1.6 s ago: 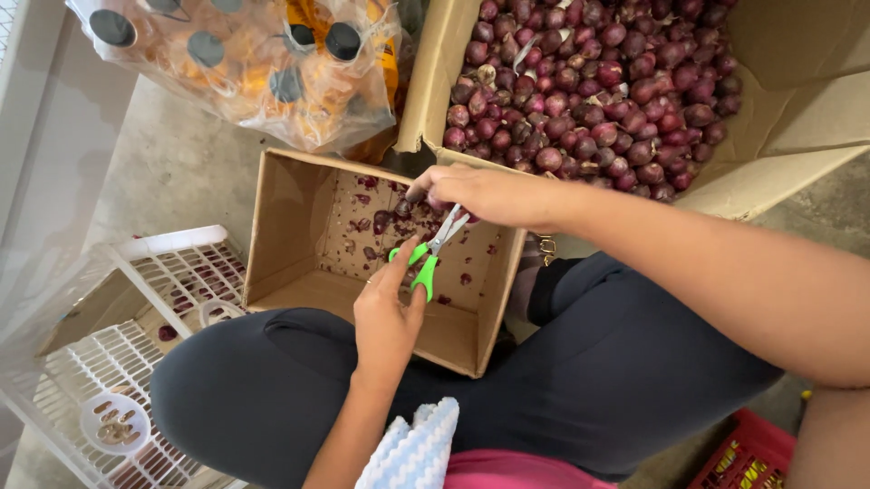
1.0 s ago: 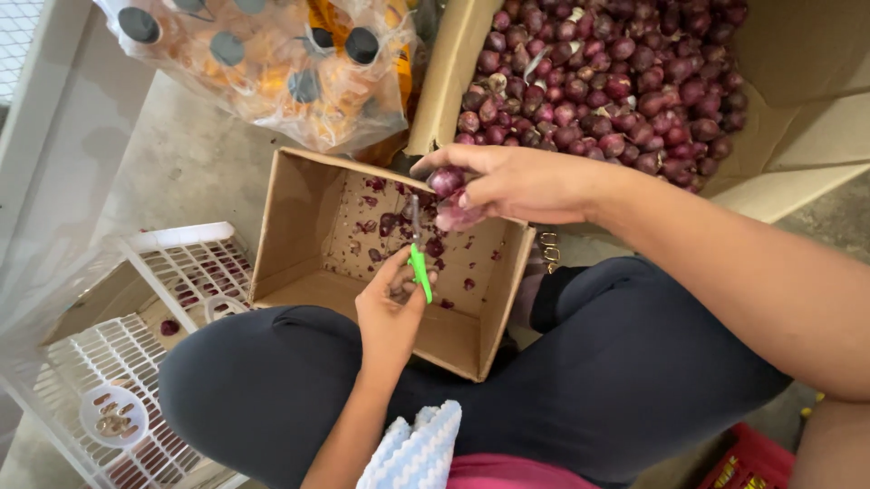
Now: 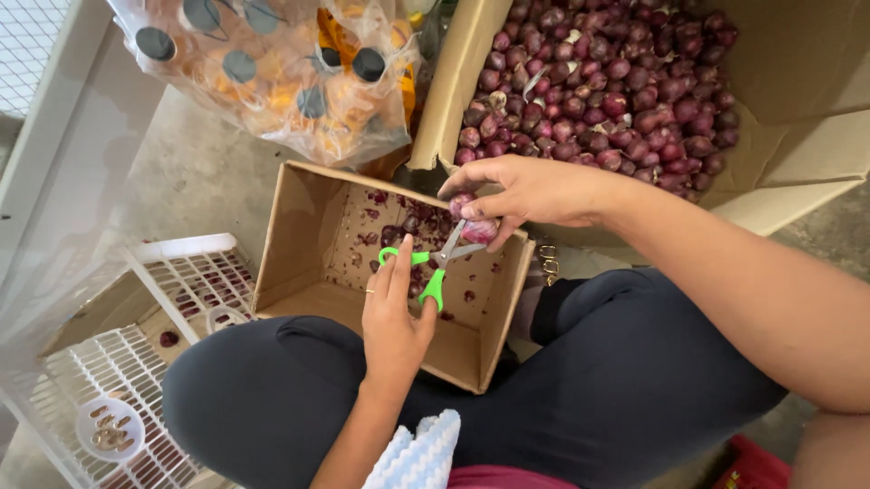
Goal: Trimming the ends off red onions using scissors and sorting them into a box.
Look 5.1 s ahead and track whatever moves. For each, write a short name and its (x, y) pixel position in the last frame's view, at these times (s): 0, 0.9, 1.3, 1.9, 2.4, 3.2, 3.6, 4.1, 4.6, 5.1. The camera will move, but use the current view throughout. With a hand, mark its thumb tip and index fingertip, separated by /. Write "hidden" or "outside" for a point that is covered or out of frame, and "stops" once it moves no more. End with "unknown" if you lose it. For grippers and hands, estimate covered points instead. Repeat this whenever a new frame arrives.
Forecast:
handful of red onions: (472, 219) (462, 227) (461, 224) (457, 236) (460, 234) (466, 212) (468, 222) (469, 211) (467, 221) (476, 205)
left hand: (431, 298)/(405, 239) (429, 298)/(409, 241) (433, 301)/(425, 252) (442, 303)/(424, 250) (440, 296)/(411, 238) (430, 298)/(391, 235) (429, 297)/(397, 234) (434, 300)/(426, 261) (447, 306)/(411, 240) (433, 304)/(424, 254)
right hand: (465, 210)/(442, 200) (461, 231)/(429, 208) (461, 231)/(439, 215) (473, 257)/(440, 233) (459, 255)/(447, 249) (467, 231)/(448, 209) (470, 244)/(447, 215) (470, 240)/(443, 213) (472, 248)/(446, 213) (478, 237)/(457, 202)

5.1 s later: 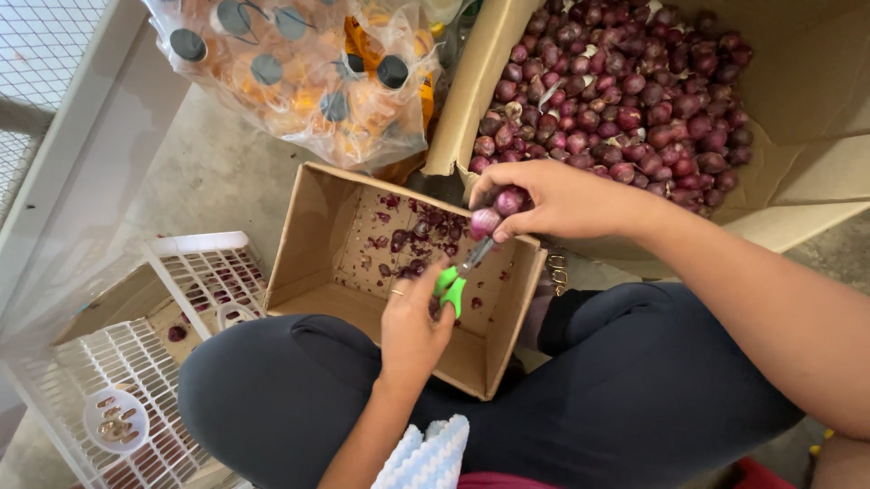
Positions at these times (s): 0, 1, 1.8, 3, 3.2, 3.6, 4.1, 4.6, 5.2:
green-handled scissors: (459, 270) (457, 261) (457, 265) (464, 270) (468, 271) (465, 271) (468, 268) (464, 272) (433, 281)
handful of red onions: (498, 212) (500, 216) (503, 224) (494, 227) (493, 230) (493, 225) (502, 228) (504, 233) (476, 216)
left hand: (448, 308)/(442, 259) (454, 305)/(421, 239) (446, 300)/(432, 243) (482, 308)/(439, 241) (483, 312)/(447, 242) (477, 315)/(432, 241) (464, 309)/(449, 254) (454, 303)/(448, 251) (435, 284)/(471, 275)
right hand: (498, 244)/(479, 209) (495, 233)/(486, 219) (489, 230)/(495, 235) (491, 263)/(476, 229) (493, 265)/(478, 232) (491, 256)/(476, 224) (504, 257)/(494, 228) (503, 262)/(495, 232) (477, 243)/(448, 225)

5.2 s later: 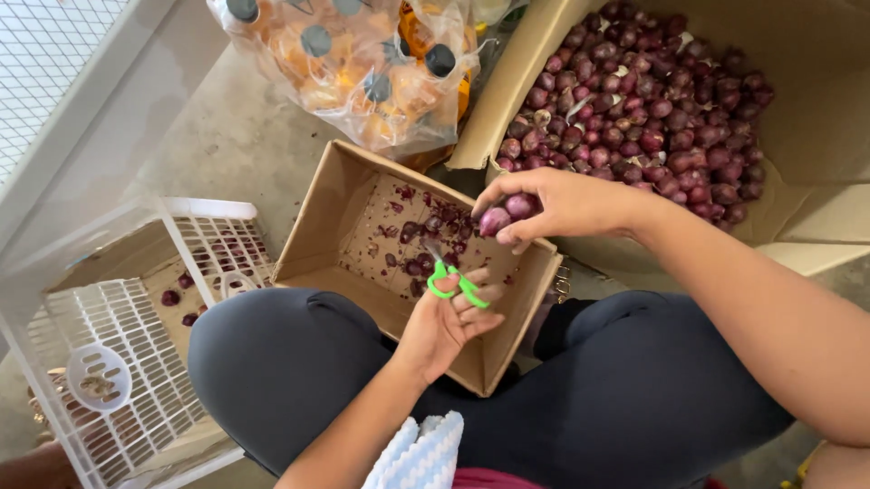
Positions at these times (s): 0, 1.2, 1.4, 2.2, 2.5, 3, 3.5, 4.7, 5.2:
green-handled scissors: (446, 274) (426, 268) (427, 265) (425, 263) (420, 249) (417, 215) (460, 221) (469, 227) (472, 234)
handful of red onions: (507, 213) hidden hidden hidden (660, 175) outside (689, 27) (581, 94) (524, 115)
left hand: (449, 277)/(483, 274) (444, 276)/(456, 257) (448, 275)/(458, 256) (446, 274)/(454, 251) (454, 281)/(446, 240) (465, 247)/(428, 184) (502, 265)/(456, 190) (508, 275)/(481, 205) (510, 286)/(478, 210)
right hand: (506, 239)/(477, 219) (579, 77)/(570, 48) (612, 178)/(611, 155) (615, 237)/(601, 214) (659, 168)/(643, 149) outside outside (597, 34)/(547, 15) (517, 77)/(501, 72)

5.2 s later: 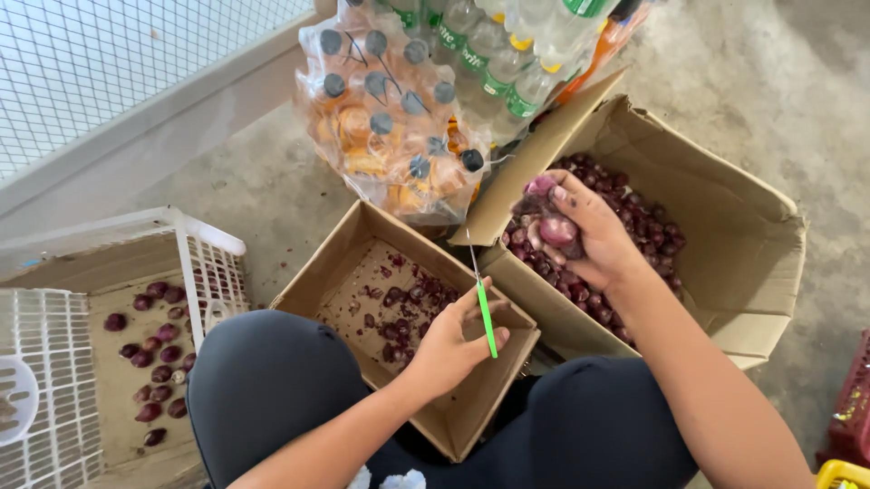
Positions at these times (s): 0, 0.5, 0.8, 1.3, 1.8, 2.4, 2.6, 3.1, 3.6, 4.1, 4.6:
green-handled scissors: (481, 292) (480, 290) (477, 297) (475, 301) (481, 317) (493, 329) (481, 325) (489, 314) (502, 323) (489, 312) (488, 312)
handful of red onions: (552, 215) (529, 231) (514, 240) (500, 263) (488, 269) (479, 284) (477, 295) (487, 264) (505, 252) (500, 264) (503, 262)
left hand: (506, 337)/(487, 277) (500, 335)/(461, 260) (499, 345)/(460, 267) (497, 346)/(469, 282) (508, 352)/(492, 311) (531, 361)/(525, 340) (518, 347)/(524, 332) (522, 353)/(490, 310) (515, 362)/(498, 317) (498, 339)/(485, 302) (499, 350)/(477, 293)
right hand: (556, 190)/(542, 186) (526, 226)/(513, 198) (494, 269)/(507, 224) (487, 291)/(490, 247) (481, 290)/(472, 257) (473, 303)/(465, 281) (473, 314)/(465, 293) (481, 275)/(471, 258) (500, 244)/(488, 235) (492, 255)/(484, 250) (498, 248)/(485, 241)

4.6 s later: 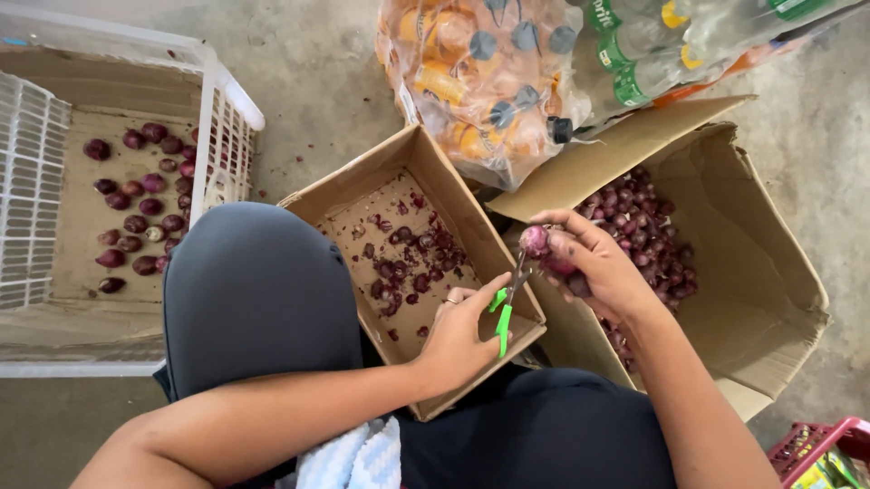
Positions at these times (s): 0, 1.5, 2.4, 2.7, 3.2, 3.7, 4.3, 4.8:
green-handled scissors: (510, 299) (464, 255) (502, 273) (502, 275) (485, 265) (497, 284) (501, 288) (502, 289)
handful of red onions: (551, 255) (540, 238) (537, 230) (531, 233) (523, 237) (520, 238) (518, 238) (530, 236)
left hand: (507, 340)/(505, 275) (496, 290)/(490, 256) (519, 321)/(495, 246) (518, 321)/(491, 248) (511, 301)/(493, 257) (517, 329)/(490, 259) (522, 336)/(498, 267) (515, 336)/(506, 278)
right hand: (554, 240)/(539, 225) (523, 243)/(525, 228) (520, 245)/(520, 217) (517, 245)/(512, 211) (518, 246)/(510, 211) (509, 251)/(504, 224) (513, 247)/(507, 218) (518, 239)/(514, 226)

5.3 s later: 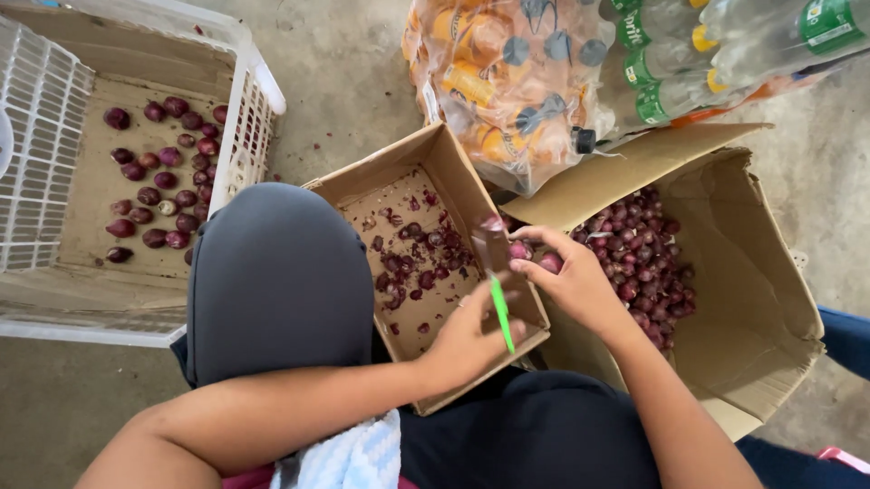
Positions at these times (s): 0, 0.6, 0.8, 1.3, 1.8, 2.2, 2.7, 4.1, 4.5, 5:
green-handled scissors: (496, 289) (509, 296) (506, 293) (506, 291) (514, 292) (512, 278) stops
handful of red onions: (534, 255) (537, 259) (533, 262) (551, 260) (557, 270) (552, 265) (561, 275) (570, 278) (565, 276) (566, 271)
left hand: (523, 329)/(510, 272) (523, 345)/(508, 276) (524, 340)/(511, 276) (517, 334)/(490, 256) (511, 327)/(517, 292) (504, 318)/(499, 240) (494, 321)/(490, 241) (486, 281)/(494, 230) (486, 294)/(500, 260) (486, 310)/(491, 237)
right hand: (516, 263)/(517, 236) (537, 254)/(529, 242) (528, 263)/(516, 242) (551, 250)/(533, 237) (552, 262)/(545, 255) (557, 259)/(536, 250) (565, 268)/(543, 258) (567, 267)/(559, 259) (563, 267)/(559, 257) (561, 269)/(560, 250)

